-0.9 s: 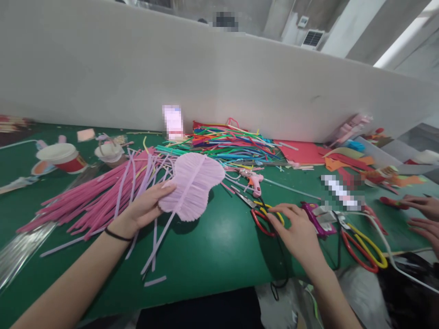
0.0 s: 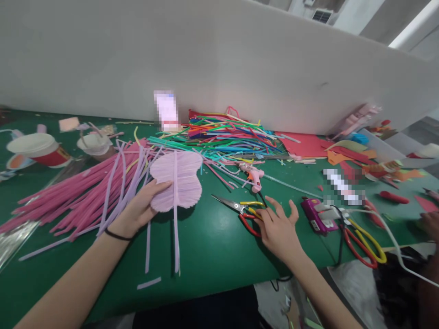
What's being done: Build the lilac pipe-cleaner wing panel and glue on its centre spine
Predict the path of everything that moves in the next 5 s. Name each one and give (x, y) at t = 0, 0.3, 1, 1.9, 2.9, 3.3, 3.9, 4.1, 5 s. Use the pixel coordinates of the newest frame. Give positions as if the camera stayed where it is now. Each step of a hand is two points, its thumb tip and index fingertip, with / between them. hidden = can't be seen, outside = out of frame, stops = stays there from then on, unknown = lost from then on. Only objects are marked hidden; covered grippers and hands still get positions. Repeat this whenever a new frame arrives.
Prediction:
red and yellow handled scissors: (246, 211) (242, 213) (269, 209) (234, 218) (220, 210) (216, 208) (214, 207) (216, 205) (221, 194)
left hand: (176, 185)/(178, 171) (166, 183)/(172, 174) (158, 179)/(169, 173) (162, 180)/(173, 173) (166, 191)/(174, 185) (168, 191)/(173, 185) (167, 191)/(172, 185) (168, 190)/(175, 182) (169, 187)/(177, 181)
right hand: (259, 217)/(257, 216) (257, 219)/(254, 218) (248, 220)/(259, 211) (230, 217)/(238, 224) (227, 214)/(228, 200) (221, 214)/(223, 199) (217, 213)/(226, 200) (221, 207)/(229, 201) (224, 186)/(234, 188)

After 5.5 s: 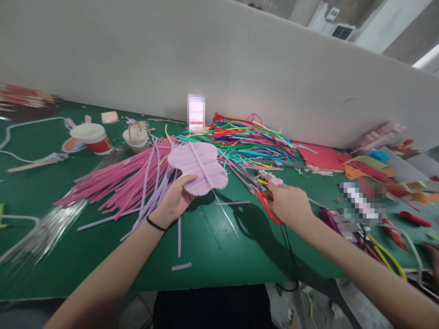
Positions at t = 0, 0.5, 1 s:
lilac pipe-cleaner wing panel: (199, 167) (202, 168) (211, 174)
red and yellow handled scissors: (261, 194) (247, 209) (254, 210)
left hand: (199, 177)/(200, 168) (204, 178)/(204, 170) (211, 183)/(211, 178)
right hand: (256, 193)/(270, 196) (242, 203)/(246, 202) (216, 207)/(214, 205)

